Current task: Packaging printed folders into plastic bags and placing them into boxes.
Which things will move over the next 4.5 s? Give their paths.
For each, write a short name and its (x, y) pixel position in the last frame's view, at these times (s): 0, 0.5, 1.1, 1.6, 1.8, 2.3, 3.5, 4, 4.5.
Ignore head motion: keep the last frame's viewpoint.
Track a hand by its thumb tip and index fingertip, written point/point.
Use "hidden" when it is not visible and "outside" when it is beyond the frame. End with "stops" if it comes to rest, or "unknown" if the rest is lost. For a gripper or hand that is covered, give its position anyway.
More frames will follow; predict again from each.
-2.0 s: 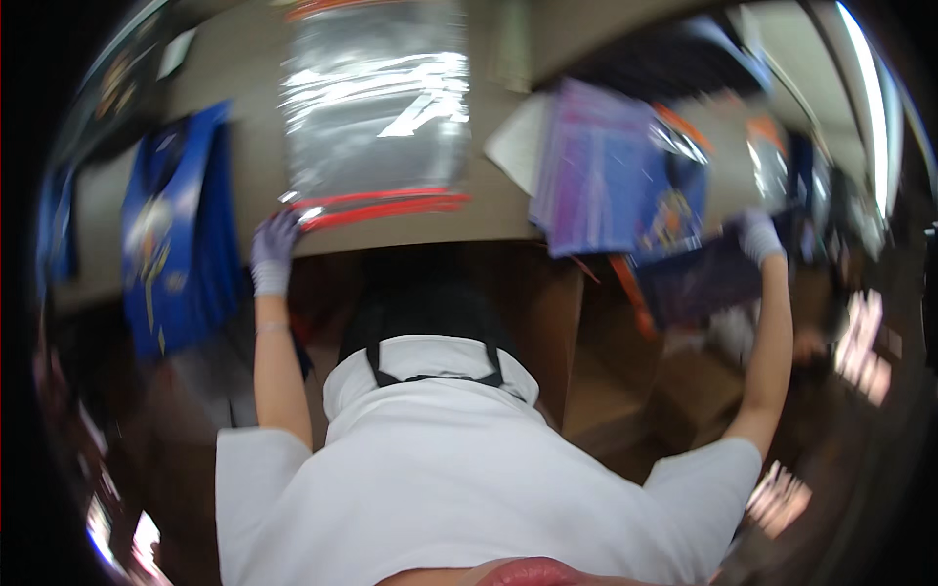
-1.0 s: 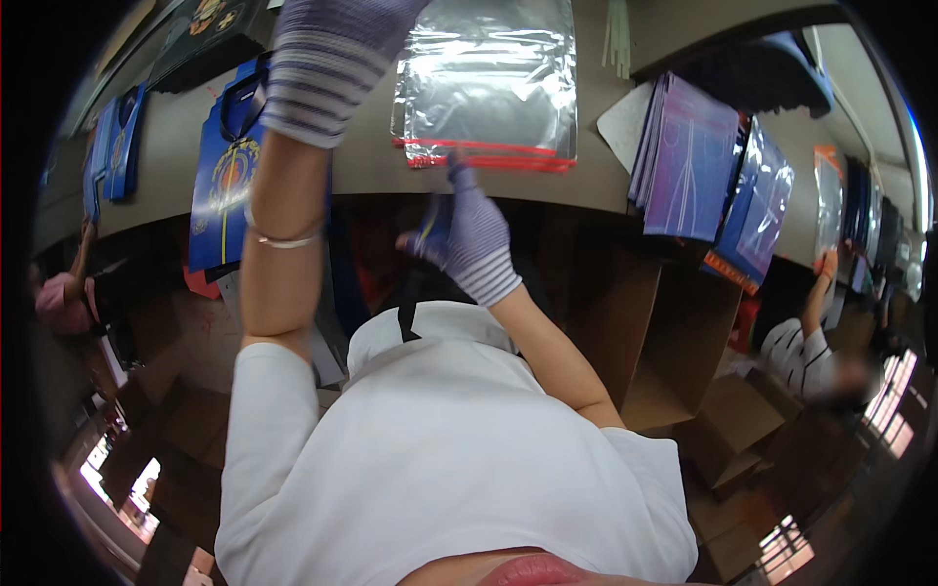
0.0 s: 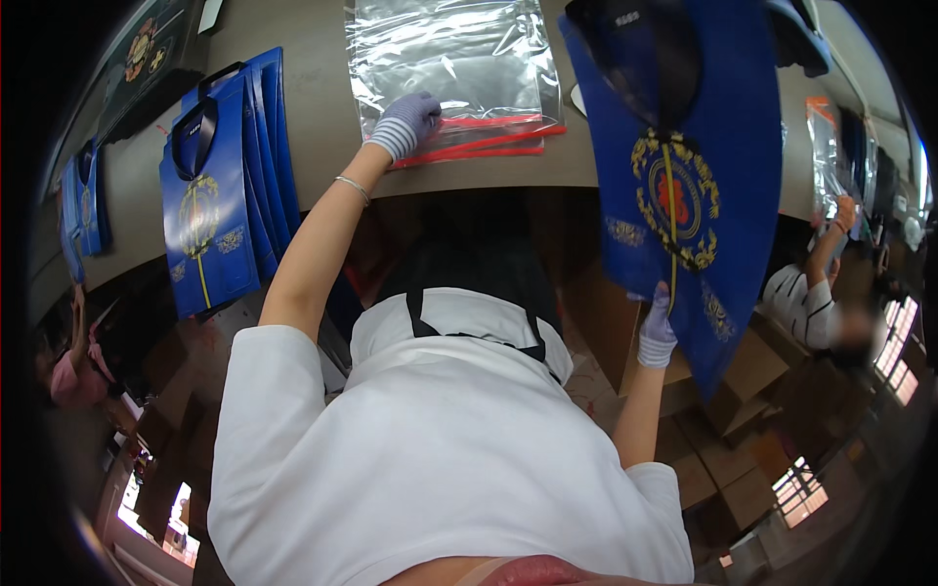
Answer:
blue shirt-print folder: (677, 183) (622, 216) (557, 210) (600, 261) (537, 229) (537, 204) (532, 183) stops
clear plastic bag with orange header: (451, 47) (446, 43) (442, 30) (408, 29) (410, 36) (407, 53) (423, 41) (415, 30) (418, 39)
left hand: (435, 116)/(436, 110) (429, 113)/(433, 110) (399, 54)/(402, 52) (418, 83)/(411, 79) (430, 114)/(427, 106) (369, 169)/(365, 162) (410, 148)/(387, 135) (418, 143)/(405, 120) (378, 130)/(380, 124)
right hand: (659, 286)/(665, 276) (619, 320)/(633, 310) (593, 311)/(598, 292) (680, 348)/(680, 337) (615, 307)/(618, 296) (602, 285)/(600, 267) (572, 270)/(569, 258) (586, 271)/(584, 255) (585, 274)/(580, 258)

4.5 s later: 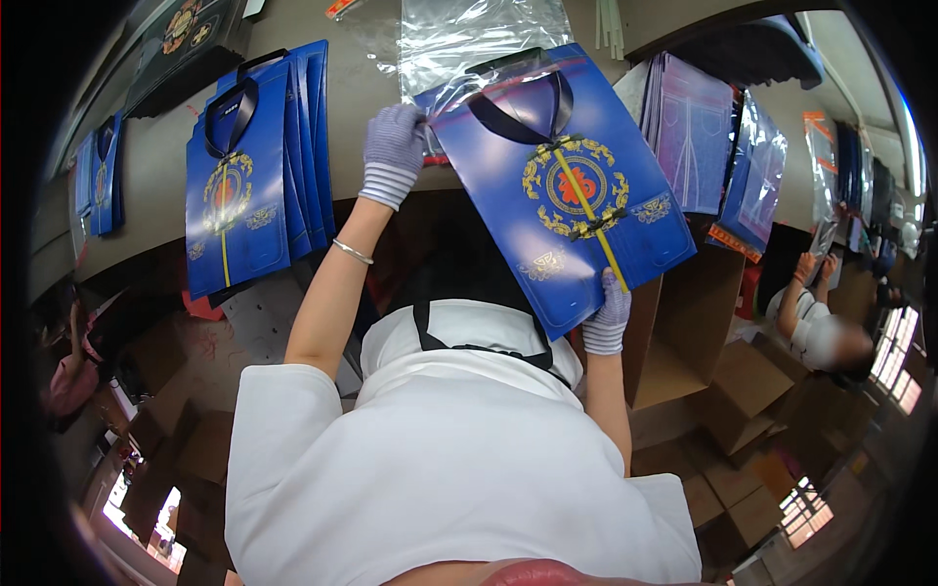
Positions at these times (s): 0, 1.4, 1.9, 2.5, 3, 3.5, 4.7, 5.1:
blue shirt-print folder: (566, 183) (581, 196) (645, 175) (674, 193) (683, 213) (660, 217) (542, 253) (525, 223)
clear plastic bag with orange header: (462, 44) (388, 47) (407, 217) hidden hidden hidden hidden hidden
clear plastic bag with orange header: hidden (448, 83) (448, 83) (448, 83) (448, 83) (483, 61) (454, 63) (427, 85)
left hand: (420, 124)/(422, 118) (255, 0)/outside (402, 266)/(388, 247) (372, 214)/(363, 215) (518, 205)/(513, 188) (468, 100)/(458, 106) (427, 113)/(425, 107) (412, 150)/(411, 136)
right hand: (610, 271)/(603, 258) (646, 272)/(642, 254) (692, 268)/(685, 246) (738, 290)/(731, 269) (701, 311)/(703, 306) (678, 330)/(683, 323) (635, 314)/(629, 301) (597, 290)/(592, 282)

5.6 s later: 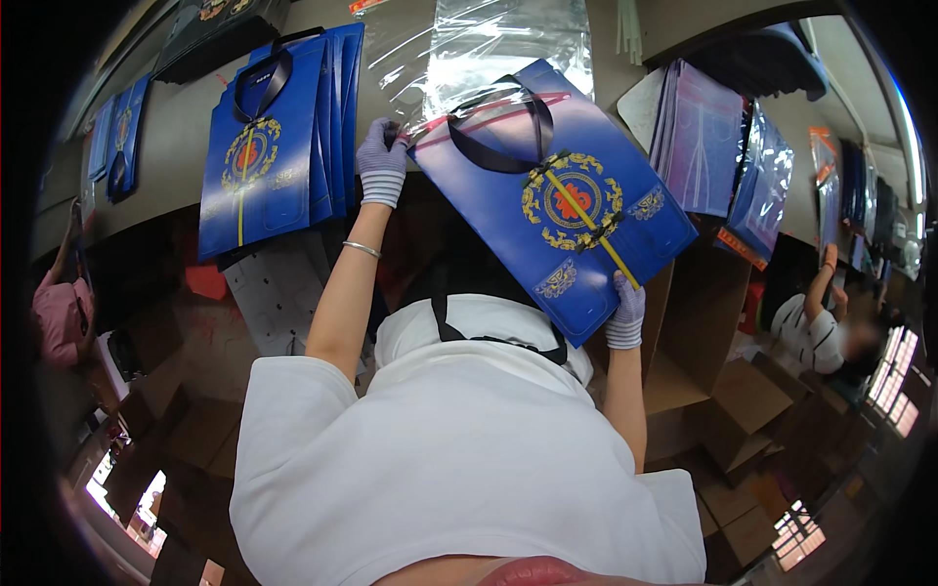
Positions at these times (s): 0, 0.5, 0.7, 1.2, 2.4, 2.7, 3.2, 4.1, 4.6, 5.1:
blue shirt-print folder: (561, 195) (563, 198) (564, 194) (536, 162) (609, 141) (596, 71) (551, 86) (549, 115) (517, 119) (502, 123)
clear plastic bag with orange header: (476, 56) (479, 54) (483, 51) (505, 53) (613, 143) (603, 69) (559, 82) (554, 112) (516, 119) (500, 120)
purple trouser-print sheet: (703, 142) (703, 142) (703, 142) (703, 142) (703, 142) (703, 142) (709, 153) (544, 92) (524, 102) (513, 101)
red adhesive backing strip: hidden hidden hidden hidden hidden hidden (571, 175) (566, 210) (537, 203) (627, 218)
left hand: (406, 133)/(398, 129) (408, 140)/(404, 136) (427, 155)/(426, 149) (451, 111)/(437, 119) (480, 263)/(485, 262) (521, 252)/(527, 249) (531, 161)/(531, 150) (550, 157)/(552, 149) (443, 201)/(456, 211) (432, 190)/(442, 194)
right hand: (620, 274)/(615, 262) (617, 278)/(611, 265) (613, 274)/(607, 260) (580, 236)/(582, 250) (670, 227)/(669, 212) (548, 170)/(535, 146) (680, 206)/(662, 212) (546, 177)/(538, 175) (478, 219)/(477, 205) (686, 252)/(690, 251)

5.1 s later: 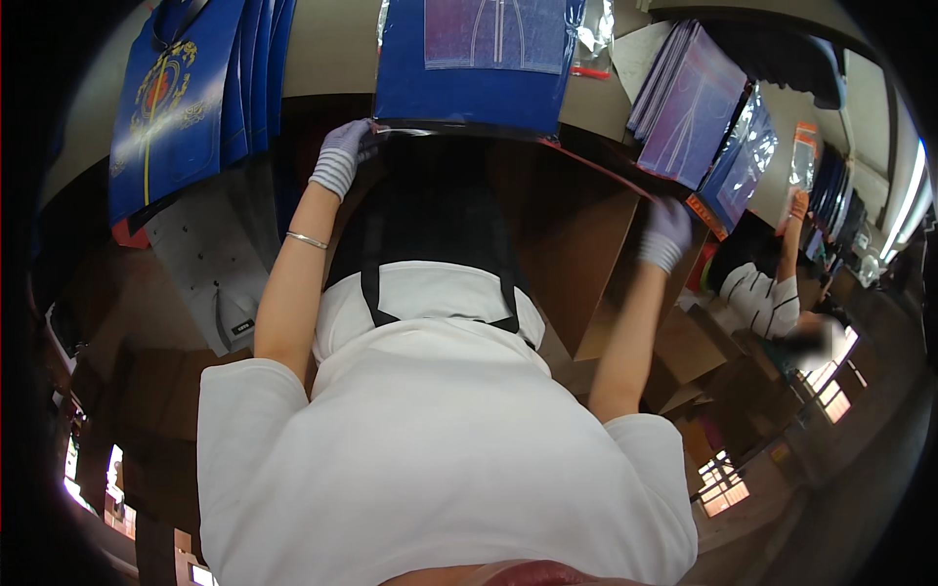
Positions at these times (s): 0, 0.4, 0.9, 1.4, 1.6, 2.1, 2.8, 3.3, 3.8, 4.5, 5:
blue shirt-print folder: (476, 44) (476, 30) (497, 14) (766, 258) (806, 246) (747, 161) (740, 167) stops
clear plastic bag with orange header: (476, 41) (477, 27) (502, 2) (766, 252) (808, 241) (751, 155) (742, 159) stops
purple trouser-print sheet: (495, 22) (497, 7) outside (759, 251) (806, 241) hidden hidden hidden hidden hidden hidden
red adhesive backing strip: (598, 168) (533, 198) hidden hidden hidden hidden hidden hidden hidden hidden hidden
blue shirt-print folder: (169, 95) (169, 95) (169, 95) (169, 95) (169, 95) (189, 63) outside (684, 92) (714, 150) (678, 203) (604, 153)
left hand: (378, 114)/(388, 119) (358, 90)/(406, 96) (303, 69)/(339, 55) (299, 71)/(331, 60) (296, 78)/(323, 68) (301, 58)/(296, 44) unknown
right hand: (657, 218)/(661, 216) (494, 179)/(490, 169) (544, 52)/(557, 54) (826, 294)/(829, 283) (828, 253)/(827, 251) (712, 140)/(726, 149) (508, 157)/(523, 98) (644, 184)/(663, 167) (663, 248)/(661, 245) (669, 302)/(671, 284) (620, 244)/(620, 229)

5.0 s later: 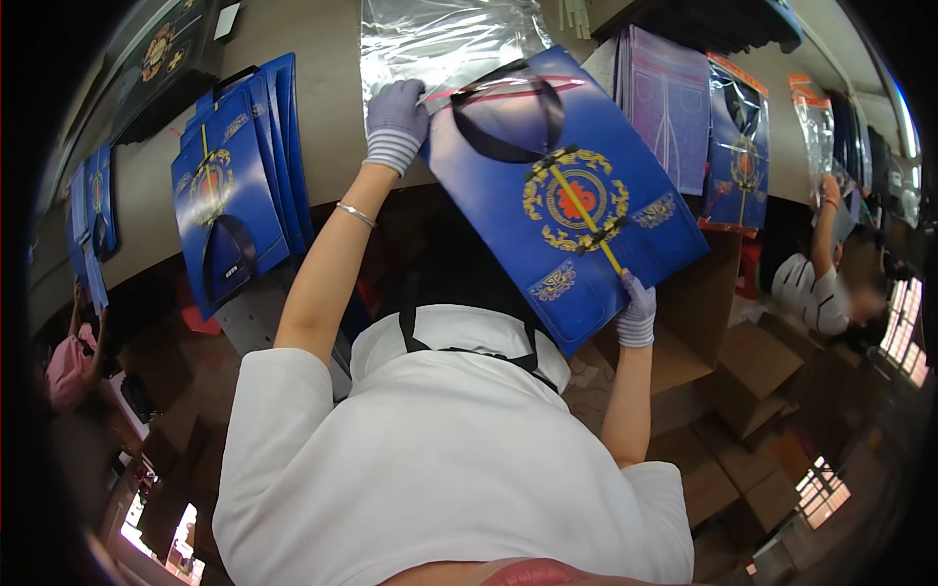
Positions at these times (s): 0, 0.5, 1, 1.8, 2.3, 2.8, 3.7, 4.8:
blue shirt-print folder: (567, 193) (560, 187) (507, 171) (495, 156) (502, 149) (511, 142) (447, 79) (465, 73)
clear plastic bag with orange header: (451, 44) (468, 58) (465, 58) (485, 98) (503, 100) (513, 123) (444, 75) (460, 71)
purple trouser-print sheet: (670, 110) (670, 110) (670, 110) (670, 110) (670, 110) (670, 110) (670, 110) (538, 203)
left hand: (424, 104)/(421, 98) (434, 141)/(435, 133) (428, 115)/(421, 119) (437, 245)/(433, 247) (404, 127)/(404, 127) (430, 146)/(428, 141) (427, 183)/(430, 186) (483, 127)/(480, 120)
right hand: (625, 272)/(625, 257) (601, 274)/(601, 262) (598, 169)/(595, 170) (578, 237)/(577, 237) (604, 152)/(604, 145) (593, 163)/(597, 159) (614, 160)/(596, 184) (544, 273)/(543, 275)

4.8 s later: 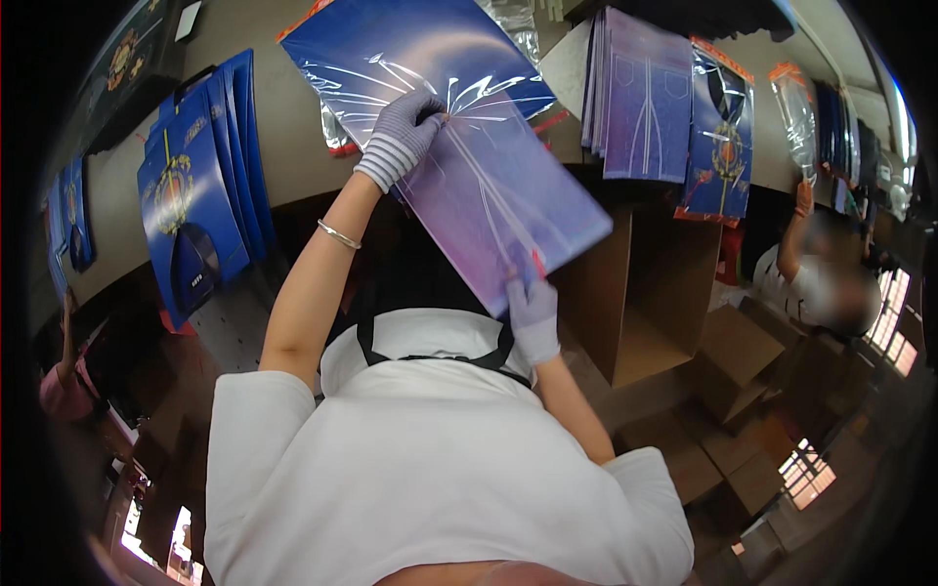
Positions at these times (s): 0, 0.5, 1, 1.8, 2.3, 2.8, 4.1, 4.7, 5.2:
blue shirt-print folder: (422, 62) (394, 101) (394, 104) (371, 117) (356, 128) (339, 118) (722, 135) (732, 141) (732, 141)
clear plastic bag with orange header: (419, 59) (393, 101) (394, 101) (370, 115) (356, 128) (338, 116) (723, 140) (732, 147) (732, 147)
purple trouser-print sheet: (498, 198) (403, 86) (407, 89) (383, 97) (371, 110) (348, 103) (731, 142) (740, 133) (740, 133)
red adhesive backing strip: hidden (452, 171) (446, 173) (423, 176) (450, 179) (455, 241) hidden hidden hidden
blue shirt-print folder: (182, 208) (182, 208) (182, 208) (182, 208) (182, 208) (182, 208) (182, 208) (175, 203) (443, 142)
left hand: (441, 118)/(439, 111) (414, 130)/(412, 124) (368, 197)/(382, 202) (345, 198)/(354, 207) (337, 200)/(347, 202) (298, 187)/(338, 165) (266, 180)/(273, 174) (226, 168)/(209, 168) (359, 219)/(377, 217)
right hand: (507, 269)/(507, 271) (511, 250)/(518, 260) (387, 209)/(383, 196) (361, 211)/(357, 199) (482, 192)/(489, 180) (463, 246)/(456, 238) (717, 113)/(718, 116) (566, 172)/(555, 164) (689, 205)/(611, 161)

